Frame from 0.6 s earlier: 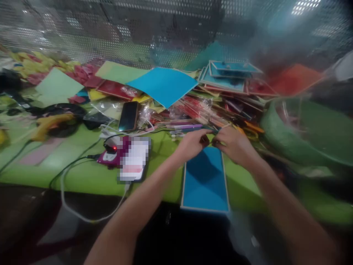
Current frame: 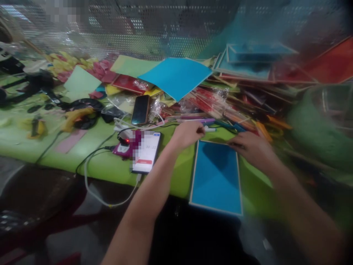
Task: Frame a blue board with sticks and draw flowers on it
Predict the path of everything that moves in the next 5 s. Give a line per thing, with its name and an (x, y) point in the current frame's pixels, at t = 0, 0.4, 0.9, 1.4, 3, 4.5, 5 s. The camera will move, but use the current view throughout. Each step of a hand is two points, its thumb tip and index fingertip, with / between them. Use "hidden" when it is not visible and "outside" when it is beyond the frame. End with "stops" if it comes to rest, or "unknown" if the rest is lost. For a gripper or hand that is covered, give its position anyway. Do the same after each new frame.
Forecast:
dark blue hot glue gun: (326, 182) (326, 182) (326, 182) hidden hidden (191, 139) (192, 138)
left hand: (202, 134)/(204, 137) (201, 140)/(203, 142) (202, 140)/(203, 142) (195, 130)/(197, 132) (203, 171)/(205, 159) (205, 172)/(203, 158) (205, 172)/(203, 158)
right hand: (230, 143)/(226, 146) (230, 143)/(226, 144) (235, 143)/(233, 145) (277, 138)/(273, 135) unknown

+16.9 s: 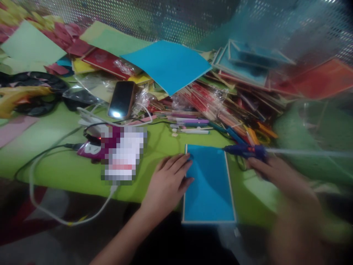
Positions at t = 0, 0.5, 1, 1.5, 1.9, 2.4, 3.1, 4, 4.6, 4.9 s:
dark blue hot glue gun: (250, 153) (247, 153) (244, 153) (234, 153) (223, 153) (212, 153) (237, 153) (317, 194) (303, 198) (303, 198)
left hand: (191, 176)/(194, 162) (191, 176)/(195, 162) (192, 175)/(194, 162) (192, 177)/(193, 163) (194, 178)/(193, 163) (194, 178)/(193, 163) (192, 177)/(193, 163) (188, 175)/(193, 161) (189, 176)/(192, 161) (187, 171)/(189, 156)
right hand: (245, 158)/(251, 169) (241, 157)/(244, 168) (237, 157)/(242, 167) (229, 158)/(232, 166) (219, 158)/(221, 164) (209, 158)/(215, 165) (231, 157)/(231, 165) (305, 181)/(294, 194) (299, 168)/(292, 166) (220, 132)/(214, 133)

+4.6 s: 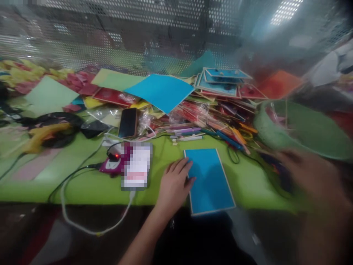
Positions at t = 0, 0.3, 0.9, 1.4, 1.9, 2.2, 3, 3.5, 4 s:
left hand: (192, 176)/(193, 163) (190, 171)/(190, 158) (190, 171)/(190, 159) (190, 172)/(190, 159) (190, 172)/(190, 160) (190, 172)/(190, 160) (189, 169)/(191, 160) stops
right hand: (271, 151)/(268, 151) (210, 135)/(207, 137) (205, 132)/(204, 134) (213, 149)/(209, 150) (212, 150)/(207, 151) (211, 150)/(207, 151) (210, 148)/(208, 151) (223, 142)/(217, 143) (221, 153)/(215, 151)

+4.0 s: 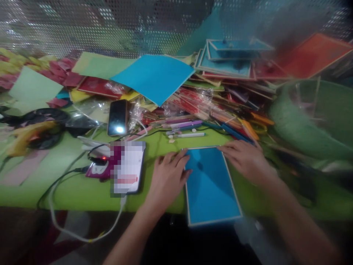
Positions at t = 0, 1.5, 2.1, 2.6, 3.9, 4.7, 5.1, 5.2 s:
left hand: (188, 169)/(189, 158) (181, 162)/(183, 151) (186, 163)/(185, 149) stops
right hand: (226, 152)/(218, 149) (224, 153)/(217, 146) (218, 157)/(211, 148) (217, 157)/(211, 147) (217, 156)/(217, 157) (212, 160)/(204, 149) (212, 161)/(204, 150) (216, 157)/(209, 147)

